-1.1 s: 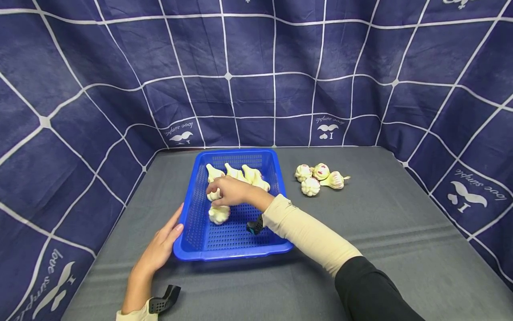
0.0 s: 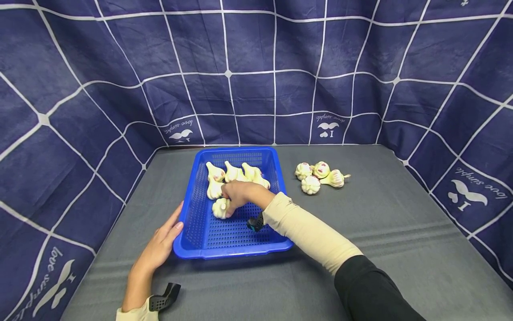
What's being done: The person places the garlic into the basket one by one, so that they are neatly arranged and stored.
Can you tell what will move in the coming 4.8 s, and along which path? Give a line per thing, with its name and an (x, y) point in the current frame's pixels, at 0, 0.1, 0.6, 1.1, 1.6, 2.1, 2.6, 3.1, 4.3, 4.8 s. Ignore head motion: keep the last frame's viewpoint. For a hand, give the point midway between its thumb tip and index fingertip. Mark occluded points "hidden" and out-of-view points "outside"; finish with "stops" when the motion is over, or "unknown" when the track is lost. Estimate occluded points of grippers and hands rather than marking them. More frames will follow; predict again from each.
right hand: (222, 210) (220, 210) (218, 209) (224, 194) (245, 173) (271, 170) (298, 183) (312, 187) stops

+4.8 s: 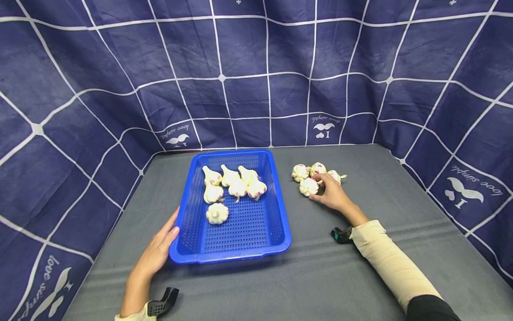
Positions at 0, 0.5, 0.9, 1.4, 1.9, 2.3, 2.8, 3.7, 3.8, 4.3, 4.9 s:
white garlic bulb: (309, 187) (311, 189) (311, 188) (310, 189) (308, 189) (305, 188) (303, 185) (283, 178) (281, 178) (267, 178) (256, 182)
right hand: (310, 189) (312, 191) (310, 190) (305, 192) (302, 192) (300, 192) (297, 189) (280, 182) (278, 182) (262, 181) (250, 184)

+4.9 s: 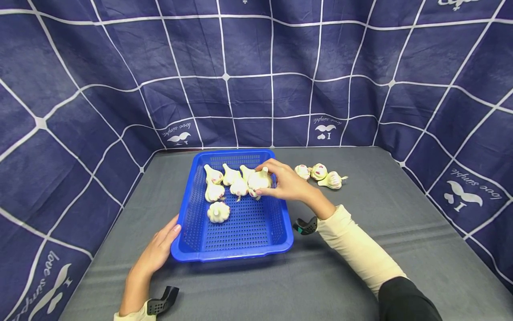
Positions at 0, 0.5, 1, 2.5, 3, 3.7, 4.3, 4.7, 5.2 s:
white garlic bulb: (260, 181) (254, 183) (238, 181) (239, 207) stops
right hand: (253, 183) (248, 189) (228, 184) (235, 211) (233, 209) (229, 198) (232, 186) (243, 181) (256, 180)

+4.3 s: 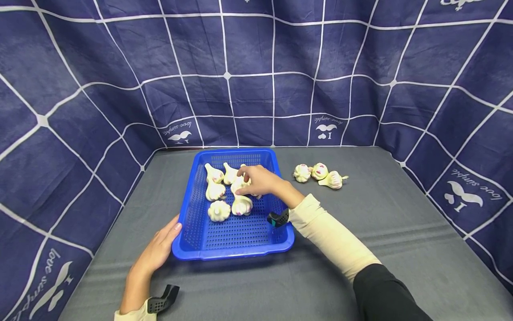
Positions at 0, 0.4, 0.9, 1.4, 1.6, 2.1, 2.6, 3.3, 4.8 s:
right hand: (233, 186) (244, 180) (257, 180) (268, 180) (275, 182) (302, 185) (320, 180) (330, 178) (322, 181)

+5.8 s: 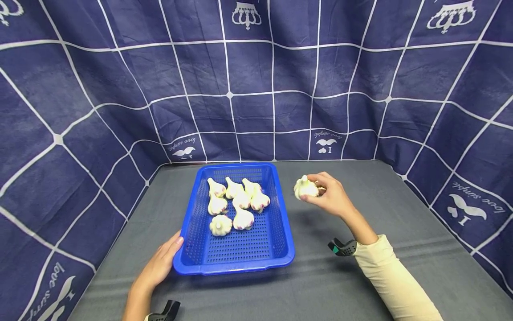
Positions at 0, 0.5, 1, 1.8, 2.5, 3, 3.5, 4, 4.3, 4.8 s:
white garlic bulb: (306, 189) (292, 188) (274, 195) (260, 208) (262, 218) stops
right hand: (301, 190) (289, 189) (271, 196) (255, 211) (259, 224) (257, 219) (254, 208) (251, 208) (251, 205) (253, 199)

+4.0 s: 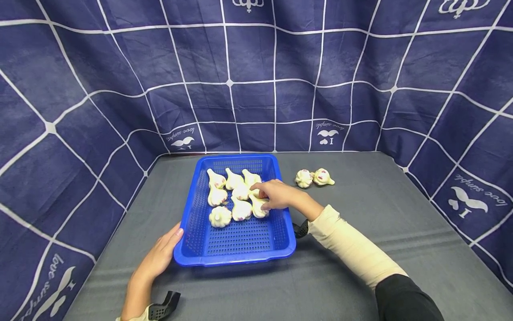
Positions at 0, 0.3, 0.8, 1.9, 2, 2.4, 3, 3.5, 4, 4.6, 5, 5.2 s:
right hand: (252, 201) (252, 198) (254, 192) (284, 185) (289, 184) (301, 180) (315, 175) (318, 174) (320, 176) (321, 178) stops

